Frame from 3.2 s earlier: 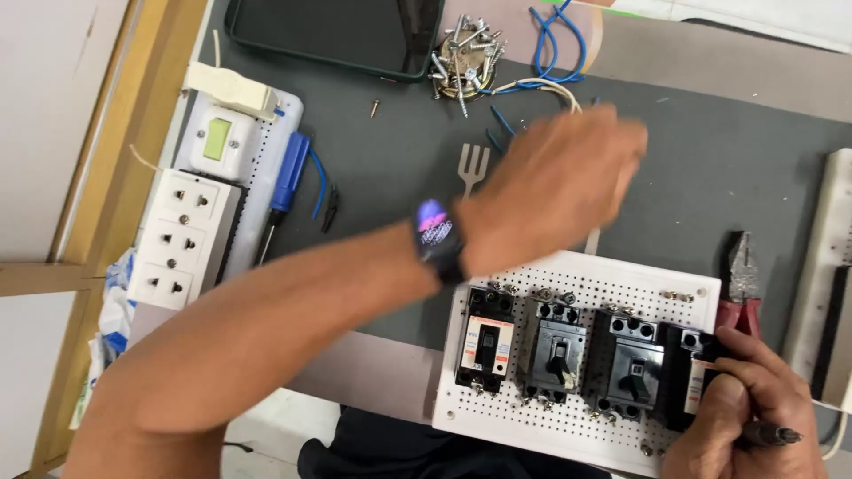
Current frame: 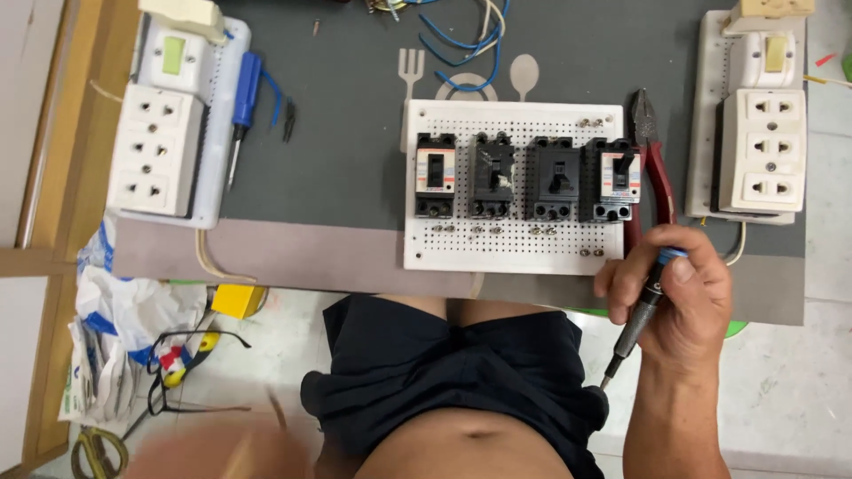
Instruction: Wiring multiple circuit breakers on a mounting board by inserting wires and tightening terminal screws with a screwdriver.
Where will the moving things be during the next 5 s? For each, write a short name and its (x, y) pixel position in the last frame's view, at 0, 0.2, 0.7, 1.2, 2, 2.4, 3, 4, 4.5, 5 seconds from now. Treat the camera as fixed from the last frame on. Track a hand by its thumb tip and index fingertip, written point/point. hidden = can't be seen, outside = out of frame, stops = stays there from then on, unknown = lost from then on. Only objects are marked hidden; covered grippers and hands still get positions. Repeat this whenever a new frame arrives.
black screwdriver with blue cap: (639, 317) (658, 311) (667, 301) (649, 308) (674, 256) (536, 229) (491, 230) (442, 232) hidden hidden
left hand: outside/(718, 341) (470, 196)/(464, 170) (456, 137)/(458, 117) (422, 144)/(422, 136) (459, 241)/(431, 133) (434, 250)/(433, 154) (410, 250)/(423, 158) (391, 227)/(400, 142) (394, 213)/(406, 160) (500, 63)/(488, 57)
right hand: (687, 268)/(668, 243) (688, 248)/(666, 211) (701, 244)/(667, 208) (695, 252)/(678, 215) (752, 241)/(699, 233) (566, 209)/(575, 169) (508, 205)/(506, 178) (464, 217)/(438, 194) (450, 225)/(426, 194) (442, 240)/(418, 210)

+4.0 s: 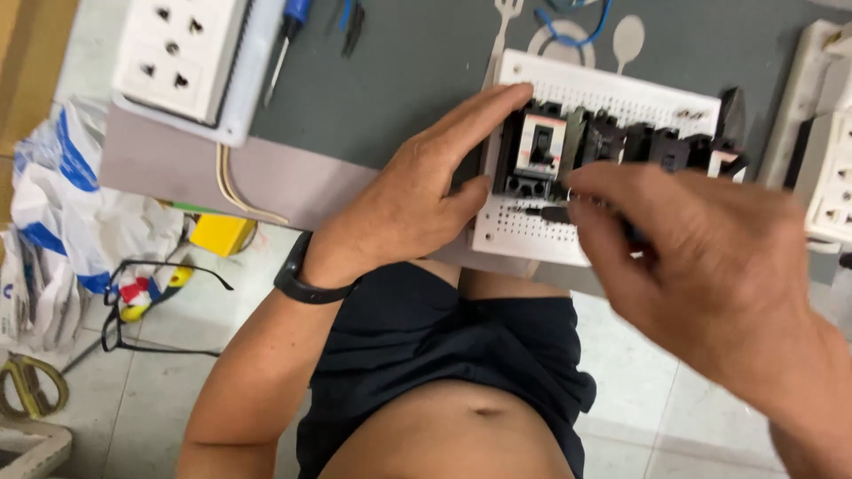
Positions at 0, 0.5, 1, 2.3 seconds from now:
black screwdriver with blue cap: (564, 214) hidden hidden (611, 188)
left hand: (467, 191)/(527, 92) (472, 175)/(514, 115) (605, 27)/(596, 16) (456, 233)/(454, 175)
right hand: (592, 202)/(581, 169) (581, 208)/(579, 166) (579, 226)/(582, 186) (596, 185)/(560, 121)

